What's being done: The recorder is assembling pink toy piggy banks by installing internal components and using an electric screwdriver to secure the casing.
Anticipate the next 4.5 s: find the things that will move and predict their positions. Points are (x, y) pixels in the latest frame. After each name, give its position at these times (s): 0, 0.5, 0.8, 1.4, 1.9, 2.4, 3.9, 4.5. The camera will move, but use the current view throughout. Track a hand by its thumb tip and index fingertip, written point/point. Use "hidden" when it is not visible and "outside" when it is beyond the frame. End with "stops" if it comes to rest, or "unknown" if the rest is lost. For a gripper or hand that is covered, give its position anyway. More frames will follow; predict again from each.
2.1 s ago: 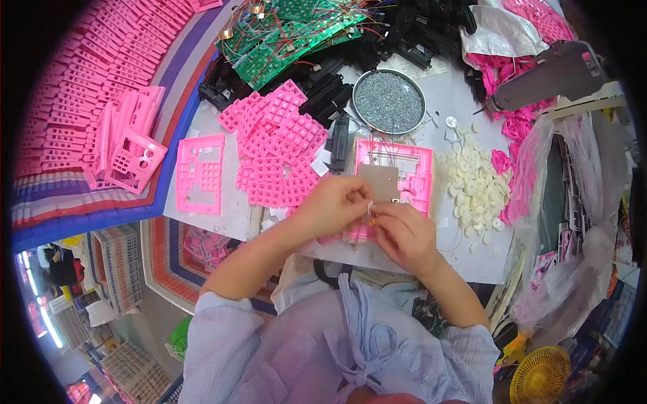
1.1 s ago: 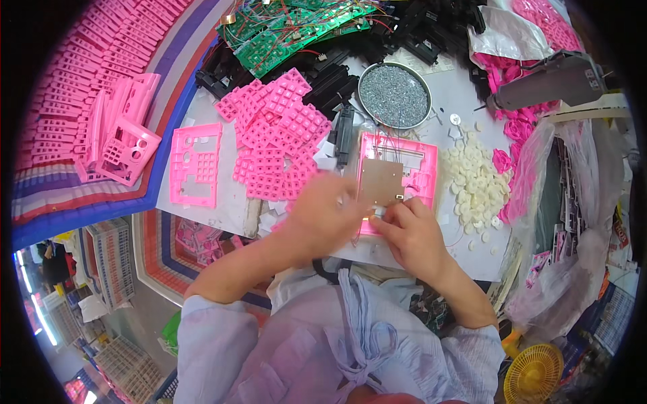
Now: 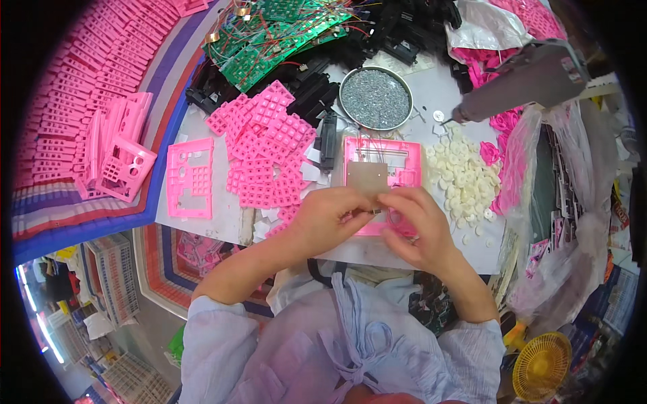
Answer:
left hand: (367, 218)/(367, 208) (396, 227)/(399, 221) (400, 211)/(408, 199) (381, 245)/(393, 236) (379, 254)/(402, 236) (382, 248)/(400, 234) (362, 138)/(363, 140) (381, 166)/(382, 160)
right hand: (388, 225)/(385, 208) (388, 261)/(387, 252) (407, 247)/(405, 237) (411, 238)/(412, 229) (415, 246)/(413, 233) (381, 154)/(392, 154) (373, 188)/(369, 175) (393, 136)/(384, 126)

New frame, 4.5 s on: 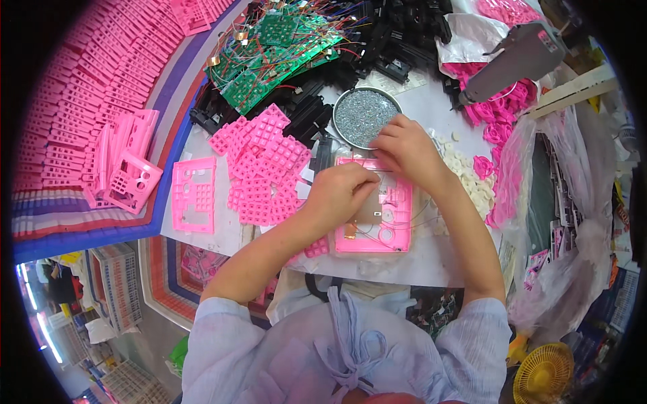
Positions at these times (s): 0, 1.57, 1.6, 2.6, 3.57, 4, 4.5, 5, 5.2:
left hand: (371, 184)/(372, 178) (376, 196)/(378, 190) (374, 198)/(378, 191) (379, 184)/(376, 182) (381, 184)/(376, 182) (378, 185)/(374, 182) (385, 171)/(386, 162) (363, 162)/(362, 150) (365, 174)/(373, 145)
right hand: (383, 154)/(374, 145) (391, 220)/(391, 211) (391, 218)/(391, 209) (390, 192)/(393, 187) (393, 211)/(386, 196) (389, 209)/(385, 193) (397, 215)/(388, 192) (398, 216)/(390, 200) (396, 203)/(390, 190)

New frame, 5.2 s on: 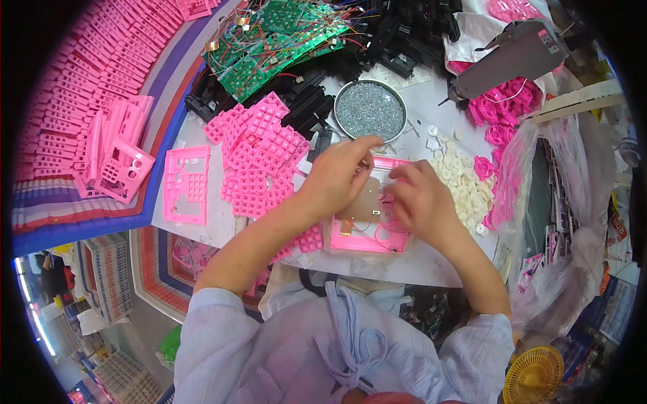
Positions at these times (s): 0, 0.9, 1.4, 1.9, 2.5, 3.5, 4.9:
black plastic roller module: hidden hidden hidden hidden hidden (499, 132) (380, 195)
left hand: (366, 169)/(376, 139) (373, 181)/(367, 173) (361, 180)/(362, 172) (366, 192)/(367, 186) (370, 190)/(371, 185) (361, 188)/(361, 181) (354, 187)/(352, 180)
right hand: (396, 200)/(391, 187) (387, 179)/(385, 170) (417, 187)/(407, 170) (399, 188)/(397, 179) (391, 240)/(392, 234) (498, 142)/(503, 123) (395, 211)/(396, 179)

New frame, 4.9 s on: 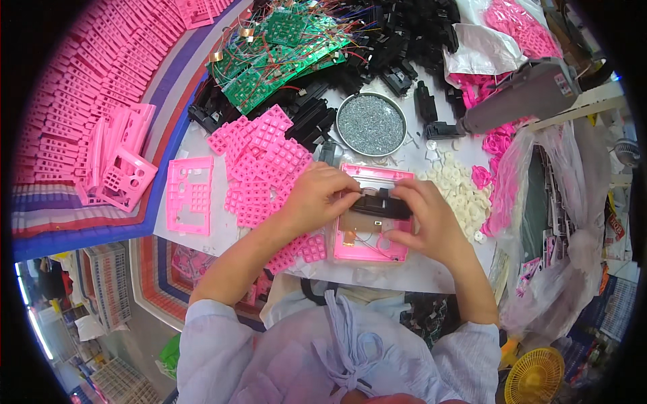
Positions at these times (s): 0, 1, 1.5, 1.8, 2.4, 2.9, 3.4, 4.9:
black plastic roller module: (380, 205) (375, 208) (375, 211) (372, 212) (368, 215) (375, 214) (388, 215) (377, 210)
grey electric screwdriver: (524, 97) (524, 97) (524, 97) (524, 97) (524, 97) (528, 115) (513, 203) (505, 240)
left hand: (356, 199)/(354, 192) (368, 203)/(366, 196) (369, 200)/(364, 196) (371, 197)/(364, 194) (366, 200)/(361, 197) (377, 131)/(367, 127) (384, 211)/(383, 199) (367, 232)/(366, 198)
right hand: (396, 221)/(397, 190) (398, 219)/(383, 200) (394, 222)/(383, 203) (395, 219)/(388, 197) (386, 228)/(377, 202) (534, 136)/(542, 99) (479, 210)/(466, 175) (462, 254)/(460, 213)

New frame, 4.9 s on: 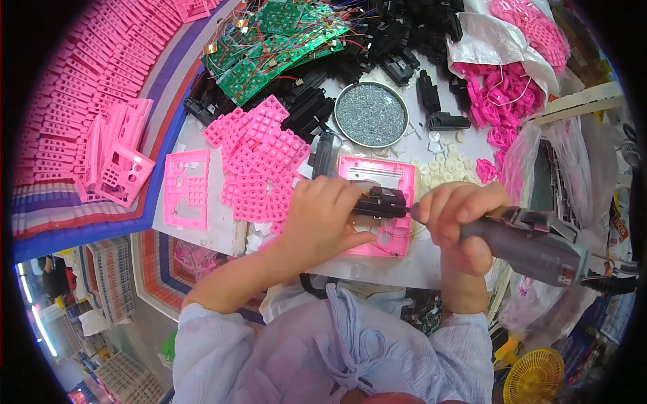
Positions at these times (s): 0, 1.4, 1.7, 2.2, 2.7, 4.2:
black plastic roller module: (376, 203) (379, 179) (374, 173) (373, 171) (373, 171) (390, 173)
grey electric screwdriver: (511, 239) (487, 66) (487, 66) (487, 66) (495, 114) (456, 142)
left hand: (365, 226)/(364, 191) (361, 209)/(345, 161) (365, 214)/(362, 171) (358, 166)/(355, 148) (372, 117)/(360, 116) (383, 183)/(385, 164)
right hand: (464, 255)/(462, 210) (397, 188)/(392, 171) (396, 163)/(405, 147) (442, 192)/(466, 161) (424, 153)/(429, 92) (391, 147)/(404, 140)

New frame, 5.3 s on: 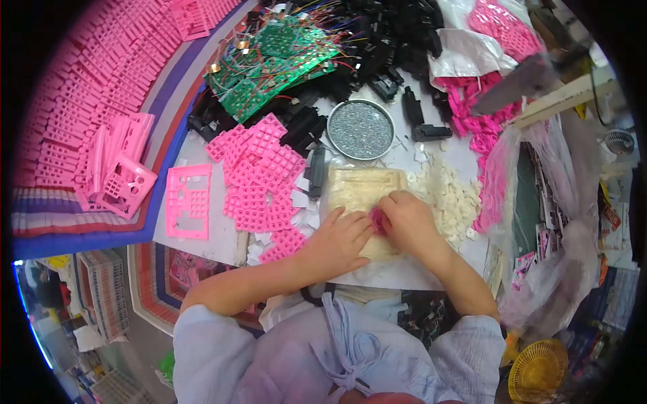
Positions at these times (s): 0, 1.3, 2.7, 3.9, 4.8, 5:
empty pink toy front panel: (188, 202) (192, 189) (350, 198) (368, 193) (359, 206) (351, 205)
cartoon printed faceplate card: hidden hidden hidden (344, 203) (345, 216) (339, 216)
left hand: (361, 265)/(370, 232) (168, 200)/(165, 194) (312, 203)/(285, 143) (346, 211)/(298, 149) (338, 211)/(302, 156) (301, 168)/(298, 153)
right hand: (387, 219)/(387, 212) (431, 228)/(431, 218) (546, 243)/(544, 238) (366, 225)/(373, 182) (360, 252)/(363, 195) (366, 255)/(361, 201)

